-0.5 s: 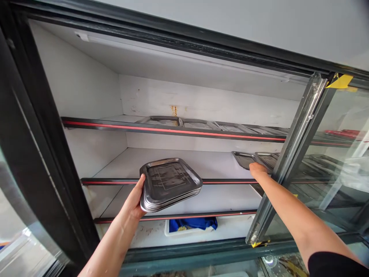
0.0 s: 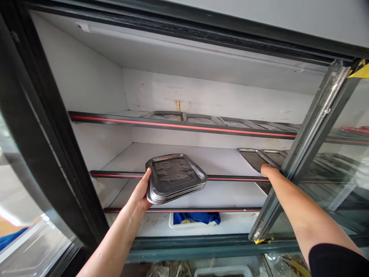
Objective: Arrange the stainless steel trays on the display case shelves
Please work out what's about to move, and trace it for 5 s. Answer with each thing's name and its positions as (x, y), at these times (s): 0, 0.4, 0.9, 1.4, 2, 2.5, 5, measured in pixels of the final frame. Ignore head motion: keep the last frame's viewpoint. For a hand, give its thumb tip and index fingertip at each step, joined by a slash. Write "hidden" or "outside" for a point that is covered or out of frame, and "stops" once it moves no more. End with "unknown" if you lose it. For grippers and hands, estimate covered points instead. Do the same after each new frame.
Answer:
stack of stainless steel trays: (175, 179) (174, 178) (171, 186) (177, 181) (177, 180) (178, 179) (118, 272)
stainless steel tray: hidden (173, 173) (175, 172) (220, 157) (226, 159) (227, 159) (203, 174)
left hand: (154, 170)/(165, 168) (154, 169)/(170, 169) (153, 168)/(168, 167) (155, 171)/(166, 169) (157, 172)/(167, 170) (157, 171)/(169, 170) (59, 276)/(104, 252)
right hand: (265, 170)/(263, 169) (180, 199)/(176, 194) (190, 182)/(196, 187) (234, 168)/(233, 171) (236, 173)/(237, 174) (236, 173)/(237, 174) outside/(155, 243)

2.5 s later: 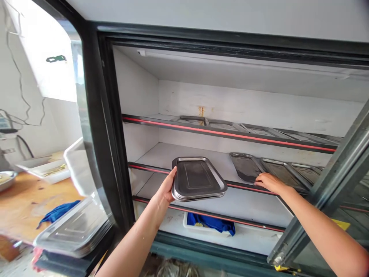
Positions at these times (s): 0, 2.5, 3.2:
stack of stainless steel trays: (198, 179) (146, 248) (158, 246)
stainless steel tray: (247, 167) (224, 176) (224, 176)
left hand: (179, 169)/(190, 169) (109, 237)/(137, 228) (135, 231)/(151, 228)
right hand: (256, 183)/(258, 185) (186, 265)/(177, 232) outside

